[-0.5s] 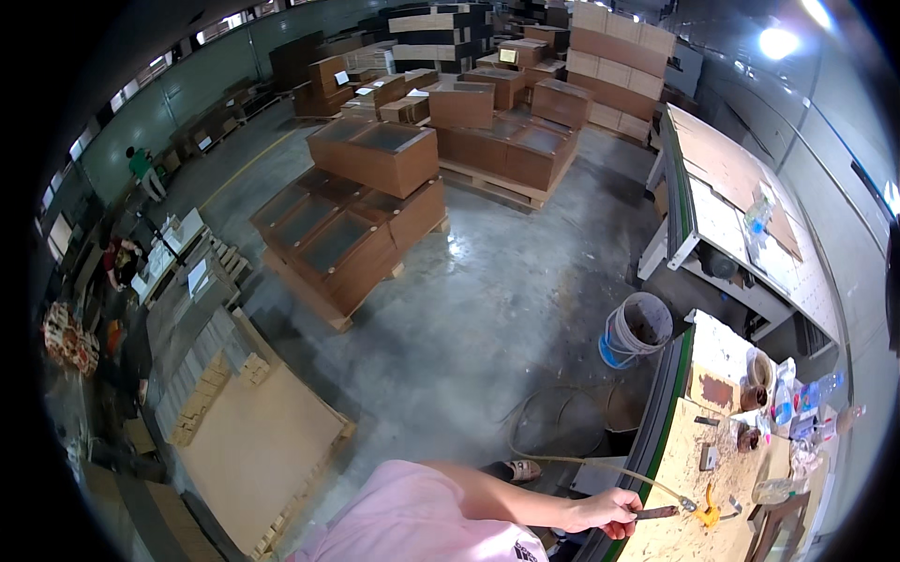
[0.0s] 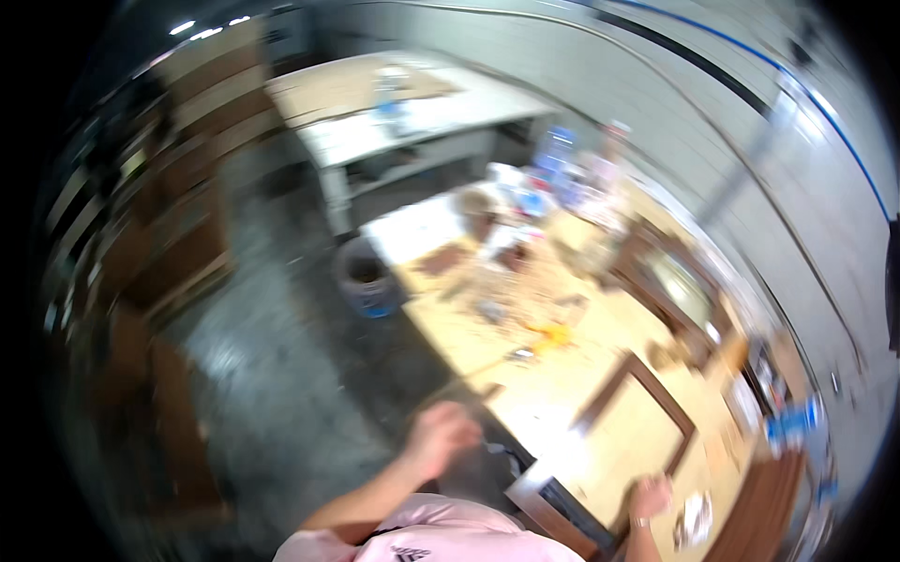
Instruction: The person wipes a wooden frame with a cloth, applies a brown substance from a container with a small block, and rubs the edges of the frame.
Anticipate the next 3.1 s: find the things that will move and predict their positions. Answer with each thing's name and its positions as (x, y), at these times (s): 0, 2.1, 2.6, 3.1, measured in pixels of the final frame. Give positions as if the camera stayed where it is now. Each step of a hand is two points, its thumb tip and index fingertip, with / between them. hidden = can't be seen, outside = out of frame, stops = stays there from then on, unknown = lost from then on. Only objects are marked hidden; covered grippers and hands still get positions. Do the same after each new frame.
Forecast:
right hand: (651, 480)/(658, 477) outside outside outside

